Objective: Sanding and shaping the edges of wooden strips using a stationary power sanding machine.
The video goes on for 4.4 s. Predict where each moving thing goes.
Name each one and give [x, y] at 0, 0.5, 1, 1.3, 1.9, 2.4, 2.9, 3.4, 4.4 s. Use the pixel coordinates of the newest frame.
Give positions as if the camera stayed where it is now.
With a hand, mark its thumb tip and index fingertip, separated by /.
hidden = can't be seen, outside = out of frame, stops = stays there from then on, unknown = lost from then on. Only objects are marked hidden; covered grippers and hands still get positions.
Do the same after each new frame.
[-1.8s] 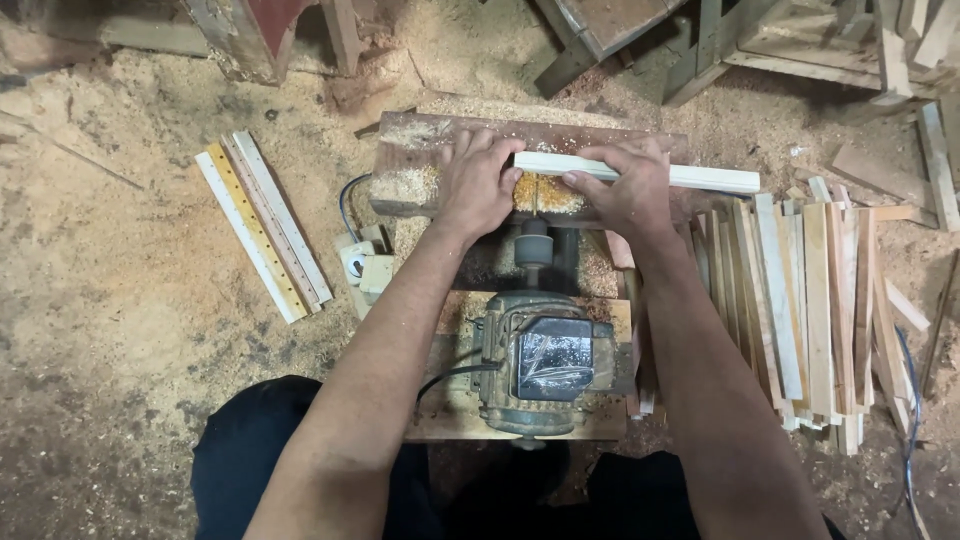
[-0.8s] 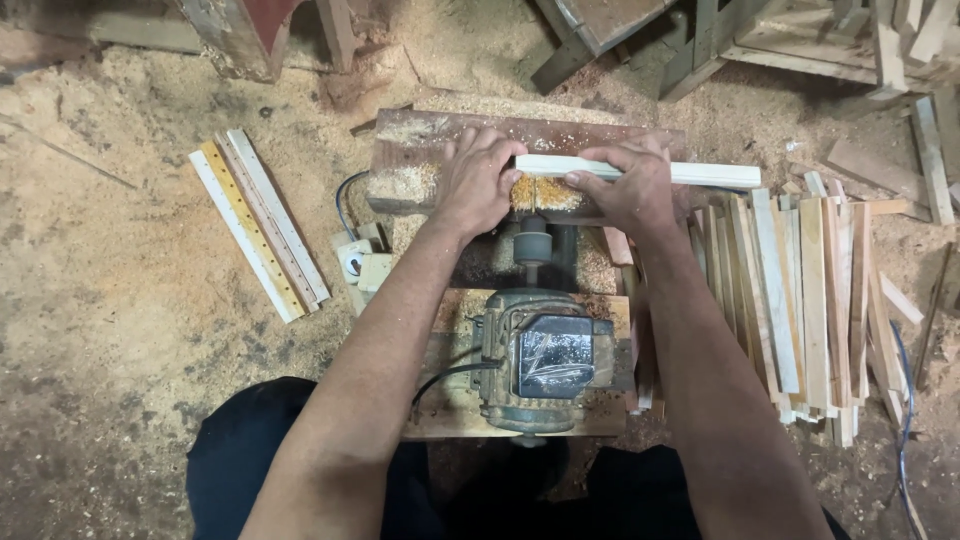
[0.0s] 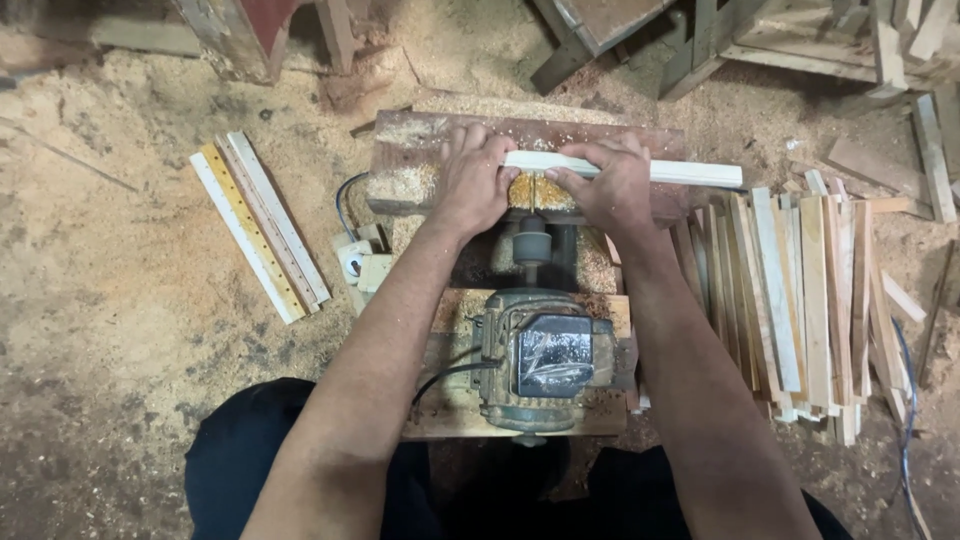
white wooden strip: [624, 168] [606, 162] [598, 165] [596, 170] [575, 164] [567, 162] [557, 162] [556, 164] [530, 161]
right hand: [552, 175]/[565, 151] [570, 175]/[586, 148] [560, 177]/[577, 149] [560, 181]/[575, 150] [567, 177]/[583, 150] [566, 179]/[585, 143] [559, 178]/[577, 152] [558, 177]/[577, 151] [573, 178]/[592, 156]

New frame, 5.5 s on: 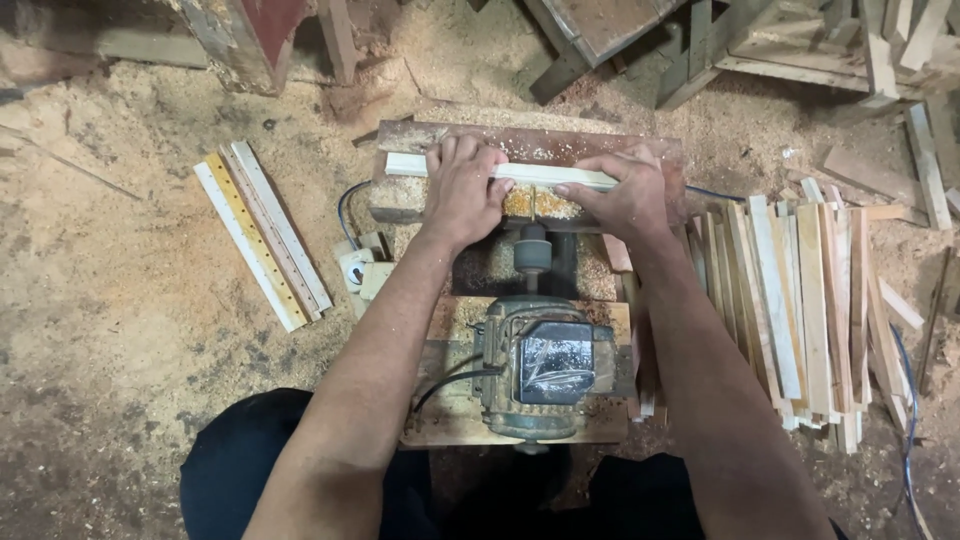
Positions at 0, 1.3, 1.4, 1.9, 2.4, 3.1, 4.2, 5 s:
white wooden strip: [509, 172] [471, 163] [470, 164] [471, 167] [452, 161] [446, 168] [426, 169] [568, 165]
left hand: [513, 185]/[501, 169] [514, 180]/[508, 157] [516, 179]/[508, 160] [515, 180]/[506, 164] [516, 180]/[513, 158] [516, 185]/[507, 170] [514, 187]/[507, 170] [487, 174]/[491, 154]
right hand: [566, 190]/[580, 165] [555, 187]/[572, 157] [556, 186]/[572, 158] [556, 186]/[567, 163] [553, 183]/[564, 157] [554, 191]/[561, 167] [551, 190]/[555, 170] [571, 174]/[572, 151]

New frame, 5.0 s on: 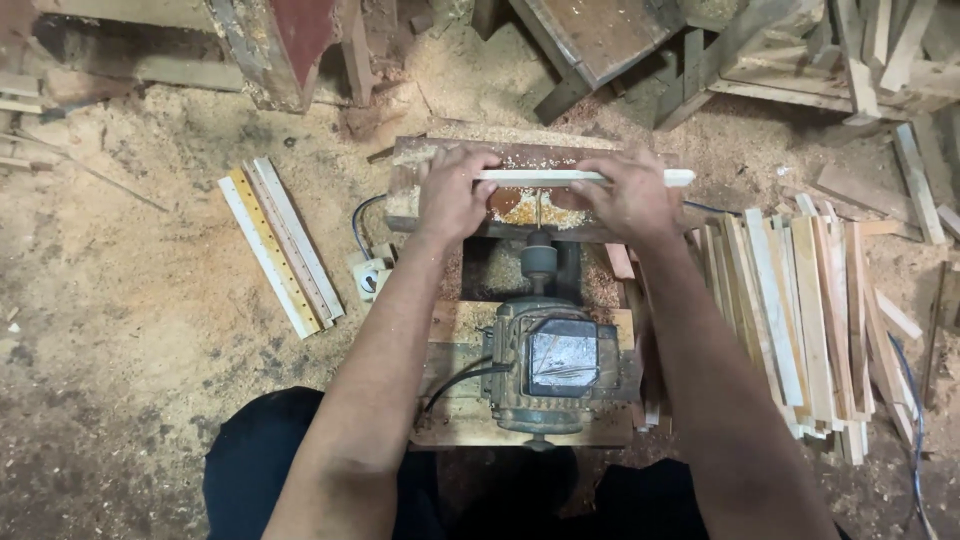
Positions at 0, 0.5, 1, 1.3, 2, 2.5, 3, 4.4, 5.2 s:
white wooden strip: [573, 177] [622, 183] [635, 186] [636, 186] [636, 187] [633, 188] [623, 186] [605, 187] [587, 184]
left hand: [496, 185]/[501, 167] [515, 189]/[524, 175] [527, 189]/[528, 177] [527, 190]/[528, 177] [527, 191]/[529, 177] [528, 189]/[530, 172] [520, 191]/[515, 182] stops
right hand: [575, 185]/[577, 164] [574, 191]/[585, 175] stops

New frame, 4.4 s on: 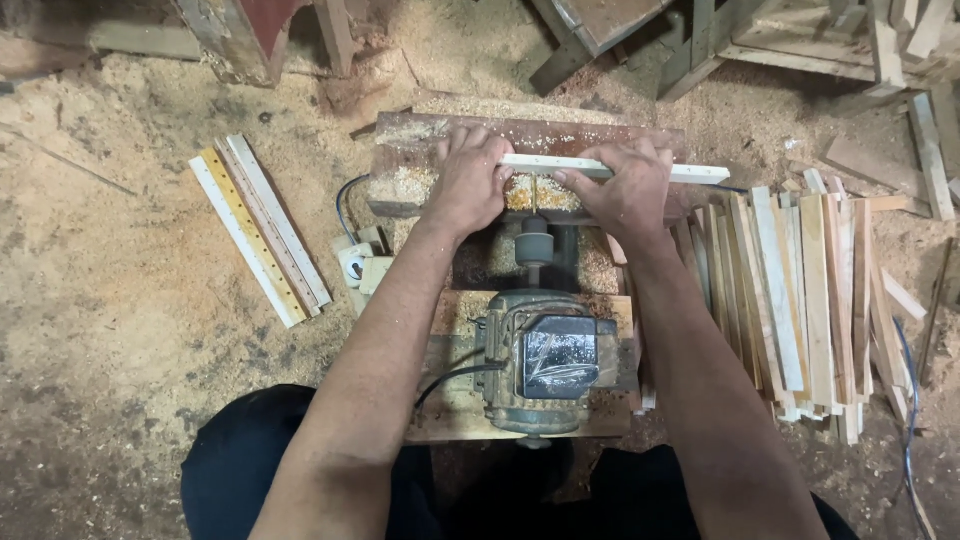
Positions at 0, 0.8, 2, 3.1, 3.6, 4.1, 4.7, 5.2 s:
white wooden strip: [606, 168] [586, 165] [561, 163] [537, 163] [531, 162] [530, 165] [506, 160] [506, 161]

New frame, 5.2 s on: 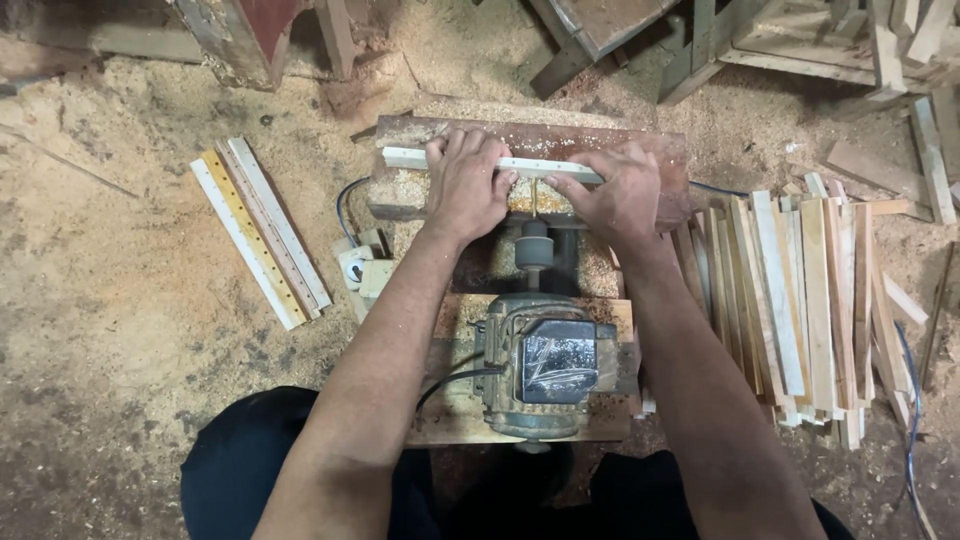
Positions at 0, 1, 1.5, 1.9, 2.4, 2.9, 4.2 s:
white wooden strip: [506, 165] [482, 165] [466, 157] [464, 162] [451, 157] [445, 158] [423, 161]

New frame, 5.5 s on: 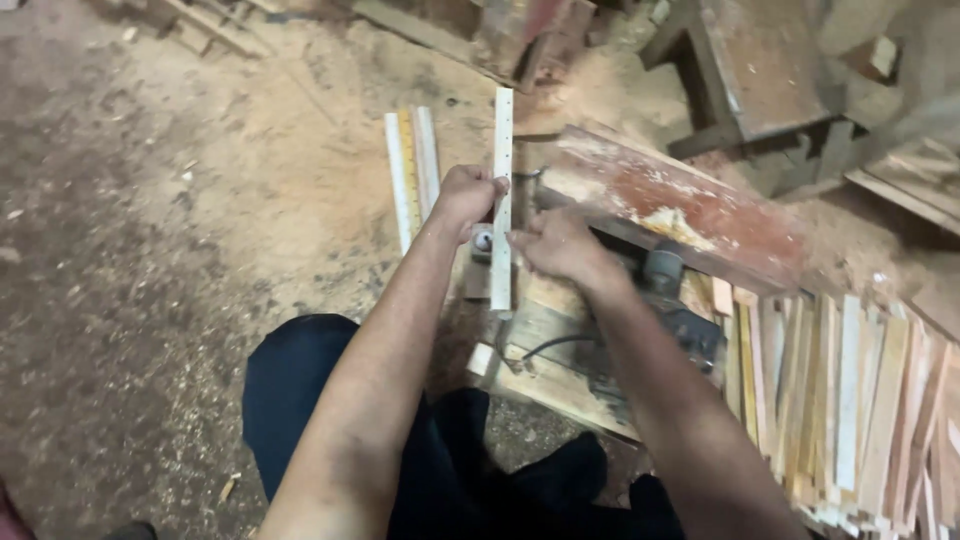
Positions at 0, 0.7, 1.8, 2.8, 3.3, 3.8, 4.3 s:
white wooden strip: [502, 198] [427, 180] stops
pinkish wooden strip: hidden hidden hidden [780, 366] [832, 364] outside [768, 214]
left hand: [503, 186]/[500, 194] [419, 209]/[421, 205] [725, 211]/[733, 198] [802, 433]/[786, 415] [854, 428]/[817, 403] [873, 340]/[871, 330] [652, 201]/[660, 185]
right hand: [509, 238]/[520, 263] [442, 223]/[437, 224] [710, 238]/[708, 194] [758, 421]/[756, 414] [816, 430]/[807, 422] [914, 327]/[888, 325] [774, 208]/[758, 224]

